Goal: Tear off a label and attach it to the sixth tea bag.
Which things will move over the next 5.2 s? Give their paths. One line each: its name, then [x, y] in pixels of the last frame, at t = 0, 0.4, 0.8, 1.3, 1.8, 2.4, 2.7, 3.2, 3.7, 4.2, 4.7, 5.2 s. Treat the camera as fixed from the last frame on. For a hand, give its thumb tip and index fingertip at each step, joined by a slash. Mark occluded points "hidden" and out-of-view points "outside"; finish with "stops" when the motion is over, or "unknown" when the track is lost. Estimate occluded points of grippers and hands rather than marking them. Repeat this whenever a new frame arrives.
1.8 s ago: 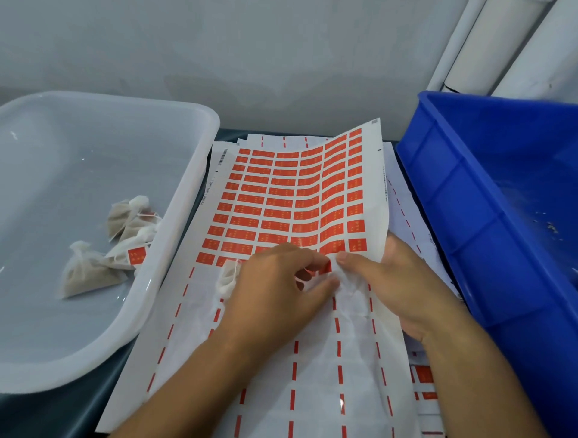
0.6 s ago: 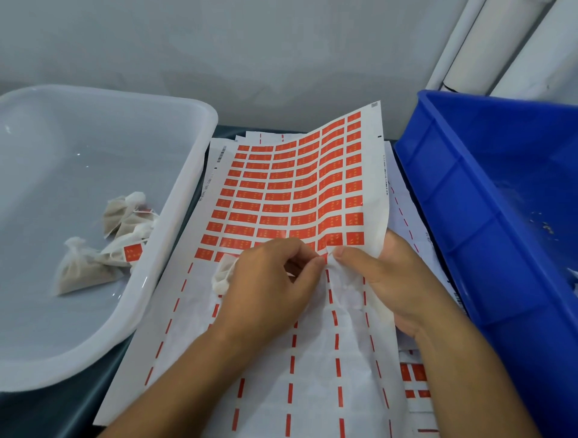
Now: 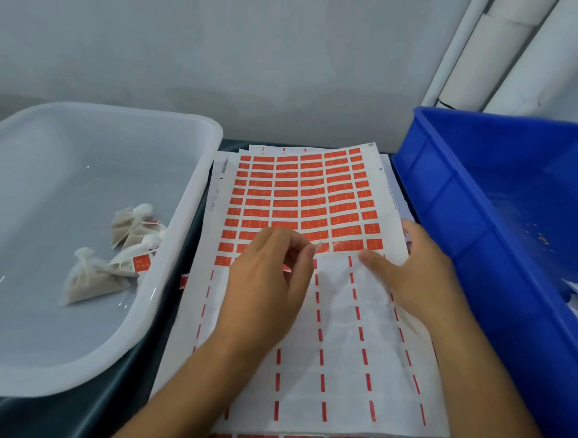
white tea bag: [229, 286] [229, 286] [229, 286] [276, 278] [292, 274] [297, 271] [306, 266] [307, 285] [308, 283] [309, 290] [301, 289] [304, 300]
small red label: [320, 247] [317, 248] [327, 227] [330, 227] [334, 225] [325, 235] [337, 231] [344, 228] [345, 227] [347, 226] [346, 223] [304, 252]
left hand: [318, 248]/[314, 249] [314, 257]/[310, 253] [273, 225]/[264, 208] [286, 280]/[288, 259] [299, 240]/[294, 236] [283, 246]/[282, 235] [296, 258]/[305, 252] [314, 262]/[300, 248] [319, 279]/[321, 243] [313, 264]/[311, 262] [303, 250]/[321, 252] [320, 262]/[325, 234]
right hand: [361, 245]/[385, 222] [329, 246]/[323, 241] [338, 237]/[338, 235] [342, 234]/[343, 233] [345, 230]/[347, 225] [324, 250]/[319, 243] [334, 245]/[330, 235] [343, 238]/[339, 231] [345, 235]/[340, 229] [345, 234]/[340, 229] [351, 229]/[347, 227] [318, 250]/[331, 239]

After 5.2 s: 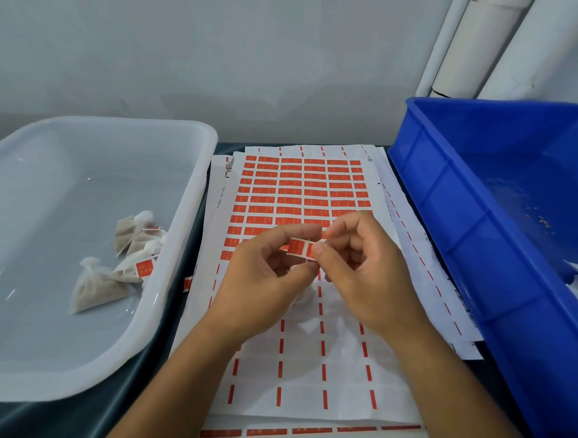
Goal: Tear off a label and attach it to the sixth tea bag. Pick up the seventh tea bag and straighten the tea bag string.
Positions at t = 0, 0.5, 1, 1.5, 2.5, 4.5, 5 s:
white tea bag: [304, 295] [302, 292] [306, 295] [297, 265] [287, 265] [129, 282] [129, 282]
small red label: [303, 248] [306, 245] [309, 243] [321, 231] [325, 232] [148, 265] [148, 265]
left hand: [319, 257]/[322, 229] [310, 246]/[316, 215] [323, 254]/[314, 213] [334, 258]/[322, 215] [320, 238]/[317, 238] [339, 286]/[322, 237] [319, 276]/[287, 237]
right hand: [316, 245]/[328, 234] [314, 243]/[316, 226] [319, 239]/[319, 233] [335, 225]/[347, 215] [324, 232]/[333, 212] [255, 131]/[251, 113] [515, 205]/[538, 204]

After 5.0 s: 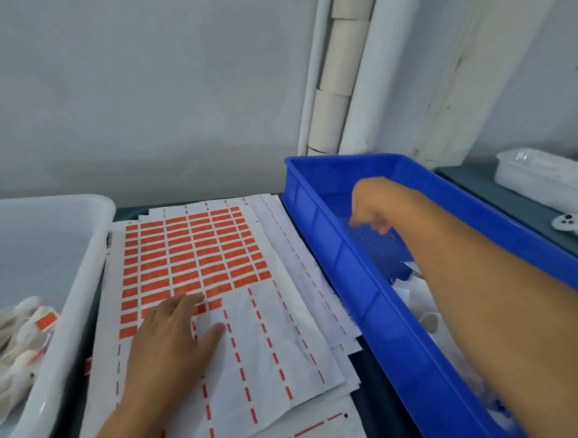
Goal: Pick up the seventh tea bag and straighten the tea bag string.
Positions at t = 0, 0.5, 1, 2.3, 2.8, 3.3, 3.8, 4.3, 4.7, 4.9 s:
white tea bag: hidden hidden [388, 243] [202, 291] [207, 307] [220, 313] [234, 301] [191, 279] [166, 293] [182, 288]
left hand: [230, 319]/[197, 290] [229, 320]/[199, 293] [227, 318]/[199, 290] [208, 291]/[214, 305] [225, 302]/[224, 307] [243, 314]/[227, 330] [206, 285]/[237, 303] [199, 286]/[217, 285] [167, 295]/[192, 300] [188, 289]/[204, 304]
right hand: [360, 231]/[371, 229] [404, 279]/[412, 281] [388, 211]/[390, 213] [202, 292]/[197, 263] [216, 283]/[207, 269] [252, 243]/[242, 239] [233, 254]/[217, 254] [181, 316]/[171, 309] [203, 291]/[194, 302] [213, 281]/[203, 295]

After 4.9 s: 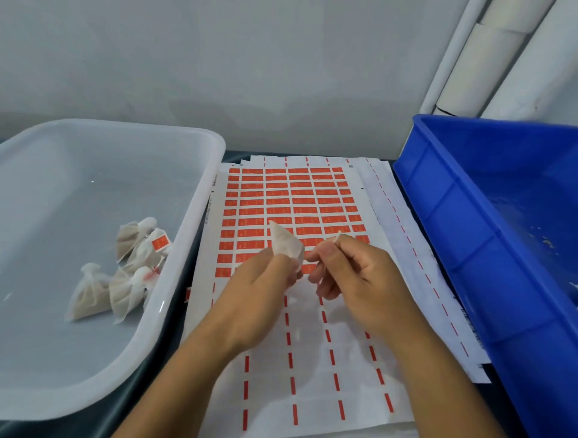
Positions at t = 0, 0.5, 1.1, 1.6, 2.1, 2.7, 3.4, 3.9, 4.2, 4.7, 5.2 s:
white tea bag: [286, 244] [301, 258] [320, 277] [307, 289] [316, 277] [326, 262] [323, 273] [321, 264] [313, 264] [309, 267] [305, 274]
left hand: [291, 246]/[305, 268] [332, 285]/[321, 302] [293, 251]/[308, 287] [284, 235]/[306, 240] [287, 229]/[321, 250] [319, 250]/[333, 257] [312, 249]/[313, 255] [307, 239]/[314, 254] [302, 242]/[311, 247] [291, 244]/[301, 253] [275, 240]/[287, 246]
right hand: [324, 246]/[307, 259] [306, 266]/[309, 264] [313, 260]/[316, 244] [301, 278]/[288, 255] [299, 276]/[297, 253] [326, 245]/[316, 242] [324, 247]/[302, 246] [320, 245]/[303, 249] [310, 254]/[305, 249] [312, 247]/[309, 239] [294, 264]/[304, 252]

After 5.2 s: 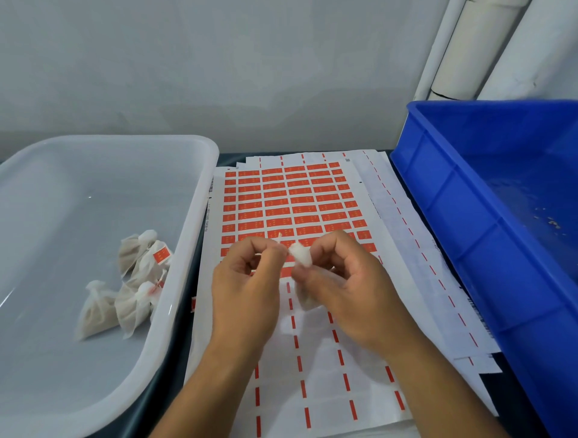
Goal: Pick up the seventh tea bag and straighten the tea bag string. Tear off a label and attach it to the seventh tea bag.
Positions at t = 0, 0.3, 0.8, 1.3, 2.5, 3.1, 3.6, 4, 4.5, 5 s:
sheet of red labels: [298, 269] [298, 269] [298, 269] [296, 270] [307, 280] [310, 279] [332, 280] [343, 273] [344, 273] [348, 273]
white tea bag: [307, 278] [311, 280] [274, 298] hidden [357, 243] [362, 243] [359, 237] [368, 241] stops
small red label: hidden hidden hidden hidden hidden hidden [294, 273] [294, 273] [312, 268] [317, 270]
left hand: [275, 245]/[288, 251] [245, 229]/[249, 235] [245, 228]/[257, 236] [261, 227]/[269, 233] [268, 264]/[240, 235] [270, 268]/[238, 234] [277, 256]/[270, 246] [289, 256]/[279, 238] [297, 264]/[292, 248] [303, 270]/[299, 250]
right hand: [295, 270]/[304, 256] [284, 277]/[306, 258] [358, 233]/[365, 222] [372, 243]/[392, 221] [353, 241]/[358, 233] [364, 237]/[368, 231] [356, 237]/[360, 223] [301, 280]/[302, 260] [303, 276]/[303, 258] [304, 274]/[307, 267]

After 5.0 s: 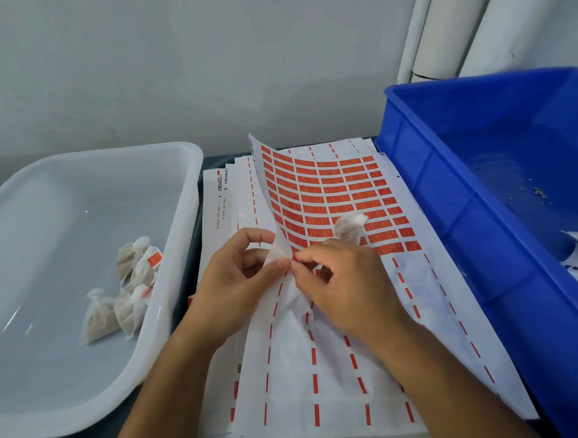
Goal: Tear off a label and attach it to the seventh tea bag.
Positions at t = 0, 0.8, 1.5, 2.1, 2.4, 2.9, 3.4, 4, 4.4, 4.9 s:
sheet of red labels: [331, 258] [331, 260] [331, 259] [317, 264] [321, 263] stops
white tea bag: [350, 228] [350, 228] [350, 228] [350, 228] [350, 228] [363, 220] [325, 254] [301, 292] stops
small red label: [294, 257] [292, 258] [296, 254] [361, 198] [415, 177] [416, 180] [388, 187] [300, 243] [295, 248] [294, 248]
left hand: [286, 260]/[281, 241] [285, 256]/[273, 237] [280, 255]/[258, 215] [286, 275]/[260, 223] [346, 241]/[331, 204] [358, 202]/[353, 198] [318, 211]/[316, 208] [300, 256]/[307, 225] [305, 248]/[317, 228] [303, 245]/[295, 215]
right hand: [289, 263]/[293, 257] [288, 267]/[293, 255] [303, 244]/[303, 246] [378, 191]/[361, 193] [420, 186]/[415, 183] [414, 188]/[416, 184] [386, 194]/[391, 187] [314, 238]/[314, 227] [306, 243]/[320, 241] [306, 244]/[306, 232]

